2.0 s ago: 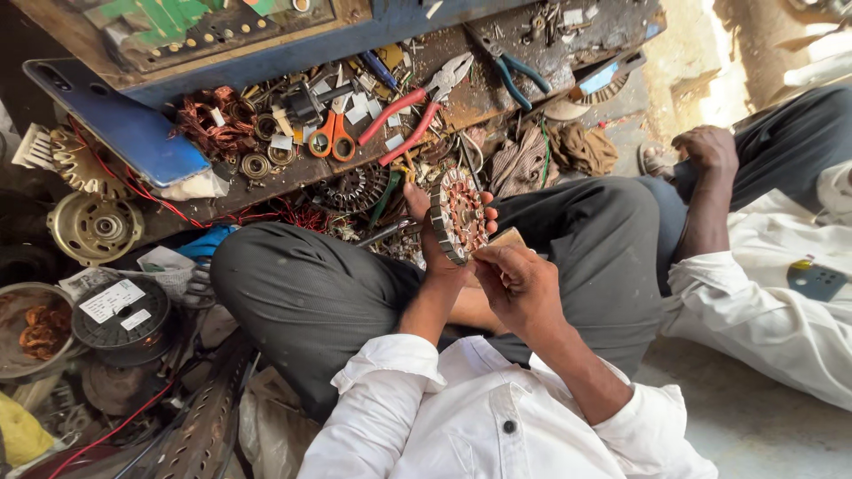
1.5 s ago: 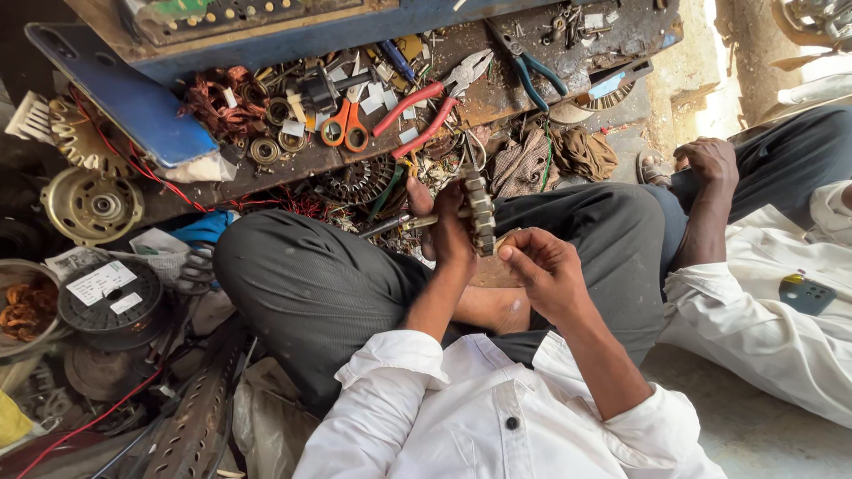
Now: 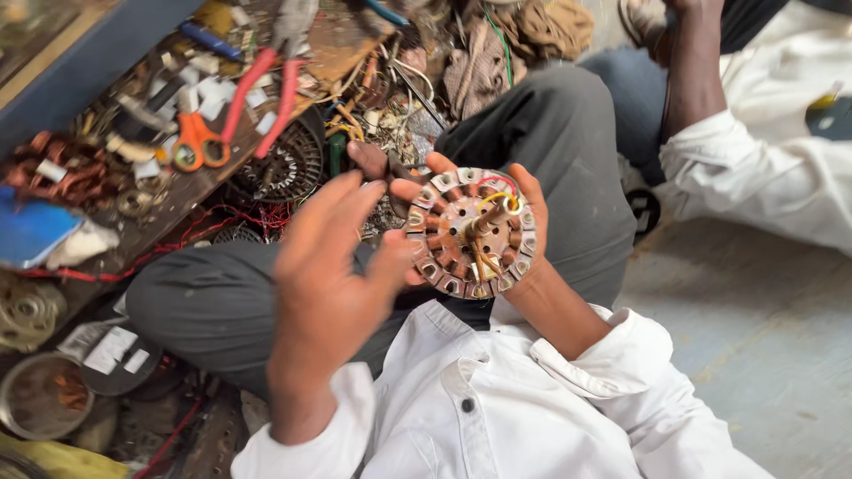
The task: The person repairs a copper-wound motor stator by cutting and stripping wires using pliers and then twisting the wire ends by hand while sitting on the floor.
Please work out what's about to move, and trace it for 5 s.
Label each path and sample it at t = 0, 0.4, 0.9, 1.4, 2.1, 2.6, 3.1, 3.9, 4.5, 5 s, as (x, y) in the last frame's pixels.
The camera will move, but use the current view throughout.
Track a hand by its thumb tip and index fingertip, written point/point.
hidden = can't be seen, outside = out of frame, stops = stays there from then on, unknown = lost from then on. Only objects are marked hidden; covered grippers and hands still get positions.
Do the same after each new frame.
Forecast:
copper-wound motor stator with shaft: (471, 233) (481, 204) (491, 196) (489, 225) (463, 297) (434, 256) (432, 261) (444, 279) (430, 252) (434, 230)
left hand: (415, 252)/(386, 206) (472, 289)/(461, 272) (482, 261)/(484, 236) (467, 262)/(475, 256) (420, 337)/(422, 342) (405, 320)/(380, 305) (423, 322)/(410, 309) (439, 370)/(357, 281) (415, 329)/(379, 301) (403, 287)/(396, 278)
right hand: (516, 162)/(428, 155) (525, 151)/(458, 137) (535, 146)/(470, 128) (524, 162)/(452, 158) (514, 222)/(399, 228) (478, 185)/(395, 183) (482, 189)/(394, 183) (488, 191)/(389, 188) (471, 188)/(395, 179) (463, 304)/(439, 306)

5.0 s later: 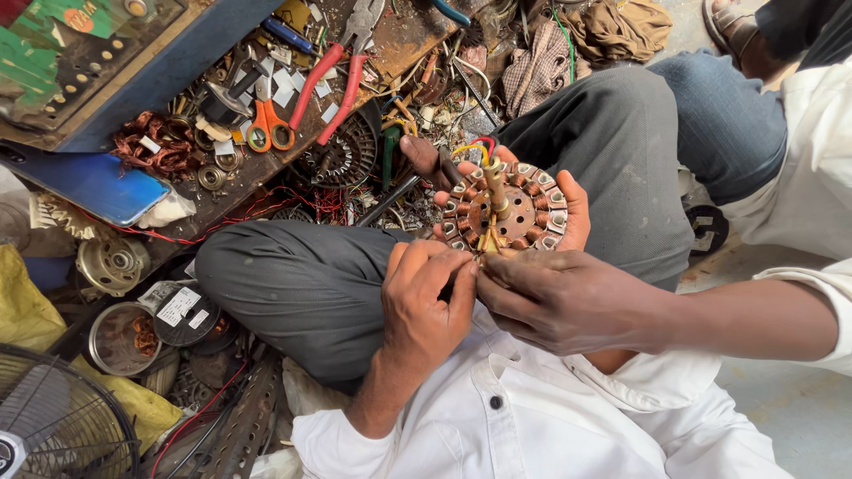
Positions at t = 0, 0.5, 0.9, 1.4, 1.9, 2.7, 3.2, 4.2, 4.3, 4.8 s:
copper-wound motor stator with shaft: (506, 213) (517, 206) (513, 204) (512, 208) (507, 207) (501, 232) (496, 220) (496, 214) (500, 209) (505, 207)
left hand: (471, 263)/(466, 253) (481, 253)/(475, 252) (475, 243)/(467, 243) (480, 247)/(473, 247) (476, 248)/(476, 238) (489, 270)/(493, 261) (500, 275)/(520, 251) (484, 232)/(491, 213) (483, 235)/(502, 215) (472, 234)/(484, 230)
right hand: (525, 288)/(502, 286) (539, 261)/(513, 251) (526, 286)/(516, 277) (563, 202)/(518, 149) (557, 164)/(505, 139) (525, 177)/(474, 176) (532, 174)/(483, 180) (522, 163)/(463, 176) (527, 162)/(468, 174) (537, 158)/(484, 163)

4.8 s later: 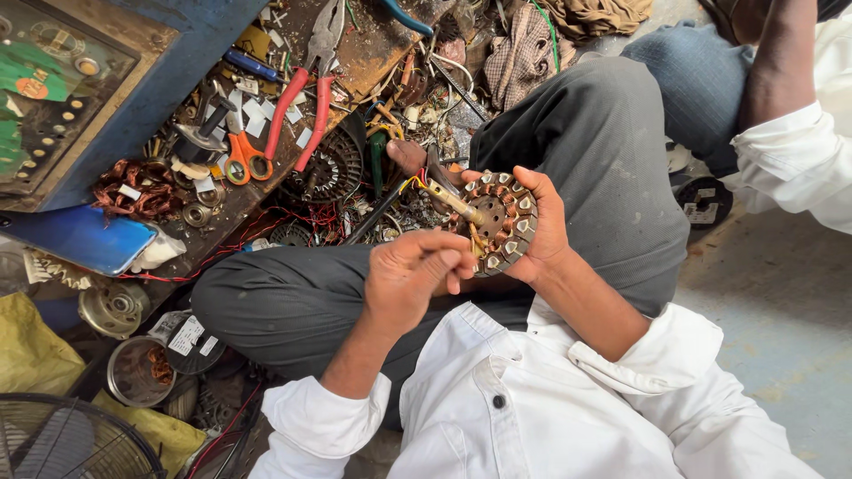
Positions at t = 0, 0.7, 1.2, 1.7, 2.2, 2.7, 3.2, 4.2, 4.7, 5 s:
left hand: (458, 254)/(469, 247) (469, 242)/(462, 244) (478, 239)/(477, 218) (480, 226)/(488, 218) (482, 227)/(497, 220) (446, 219)/(452, 207) (462, 258)/(457, 257) (440, 250)/(431, 252) (448, 251)/(449, 245) (460, 257)/(446, 242)
right hand: (520, 166)/(465, 175) (521, 169)/(470, 166) (528, 162)/(475, 163) (528, 161)/(482, 162) (532, 160)/(484, 161) (531, 163)/(466, 168) (537, 190)/(486, 154) (521, 189)/(479, 141) (533, 172)/(476, 144) (536, 171)/(478, 145)

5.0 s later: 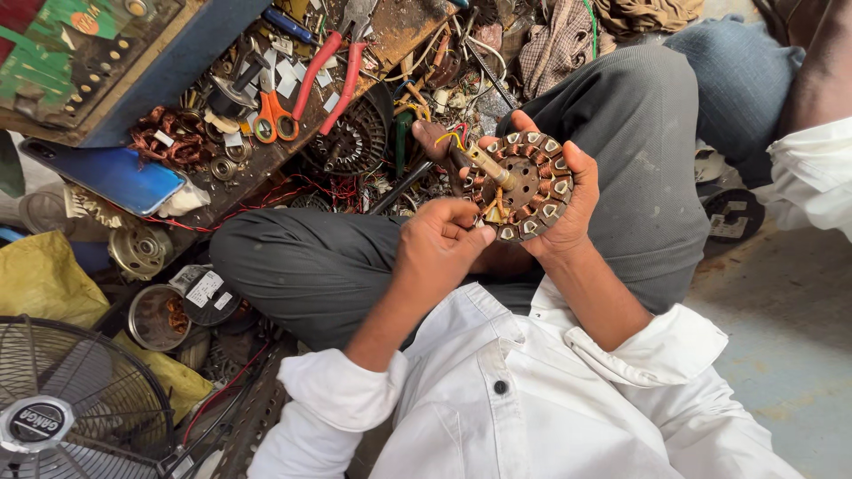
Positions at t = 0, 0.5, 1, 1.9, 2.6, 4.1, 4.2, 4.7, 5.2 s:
copper-wound motor stator with shaft: (516, 185) (519, 187) (531, 183) (530, 177) (528, 193) (529, 205) (538, 200) (552, 177) (565, 172)
left hand: (483, 228)/(470, 212) (487, 199)/(485, 195) (504, 192)/(503, 162) (522, 202)/(486, 152) (537, 205)/(520, 142) (468, 268)/(469, 254) (507, 280)/(518, 262) (544, 248)/(573, 216) (553, 234)/(578, 209)
right hand: (571, 145)/(514, 115) (568, 139)/(502, 123) (582, 136)/(519, 120) (589, 131)/(520, 113) (577, 146)/(510, 127) (596, 144)/(511, 123) (602, 143)/(518, 115) (617, 131)/(549, 103) (634, 127)/(567, 99)

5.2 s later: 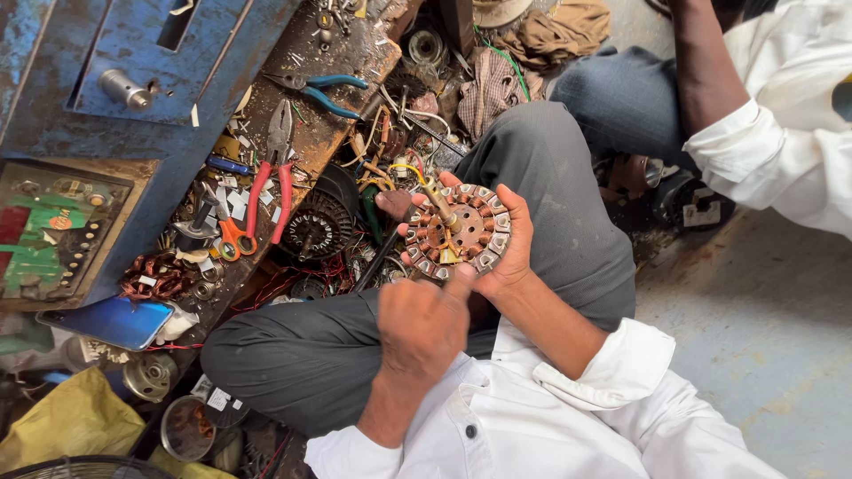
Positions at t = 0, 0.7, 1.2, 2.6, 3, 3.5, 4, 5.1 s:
copper-wound motor stator with shaft: (458, 232) (469, 223) (415, 272) (253, 420) (257, 409) (264, 409) (264, 395) (250, 417)
small white insulation paper piece: hidden hidden hidden hidden (91, 414) (207, 407) (113, 420) hidden
left hand: (453, 290)/(463, 267) (446, 295)/(447, 270) (406, 317)/(403, 305) (227, 416)/(217, 416) (96, 423)/(81, 426) (209, 414)/(196, 408) (115, 430)/(108, 438) (213, 418)/(206, 415)
right hand: (502, 183)/(442, 172) (517, 177)/(463, 168) (452, 222)/(389, 243) (272, 400)/(265, 375) (279, 401)/(264, 367) (259, 399)/(243, 370) (278, 381)/(269, 355) (291, 413)/(270, 375)

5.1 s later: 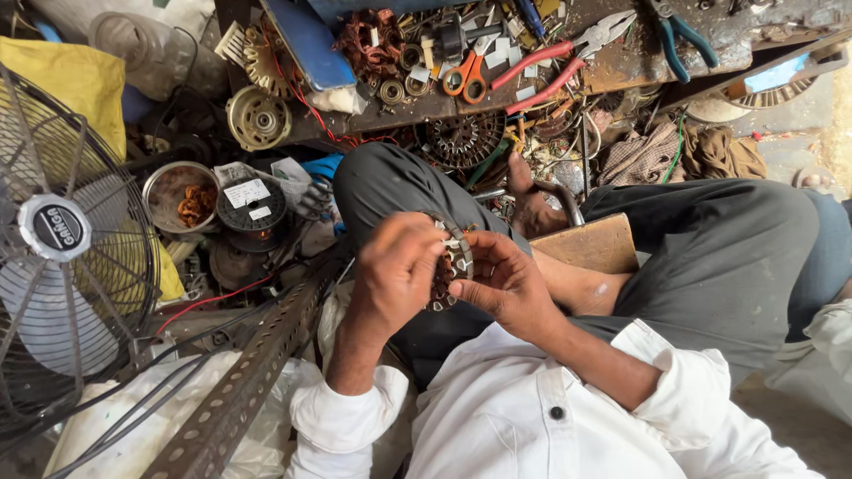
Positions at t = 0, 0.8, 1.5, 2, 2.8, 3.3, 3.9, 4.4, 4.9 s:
copper-wound motor stator with shaft: (439, 263) (433, 273) (423, 276) (433, 280) (420, 264) (417, 265) (420, 267) (423, 288) (418, 264)
left hand: (434, 238)/(434, 231) (420, 221)/(425, 209) (427, 257)/(427, 248) (427, 255)/(424, 250) (415, 106)/(411, 100) (423, 135)/(424, 108) (440, 271)/(448, 259) (478, 59)/(491, 21) (437, 259)/(446, 245)
right hand: (459, 289)/(459, 243) (454, 273)/(451, 239) (452, 269)/(450, 246) (453, 273)/(448, 249) (456, 282)/(457, 252) (455, 276)/(460, 254) (450, 299)/(456, 262) (435, 299)/(434, 258) (455, 277)/(459, 251)

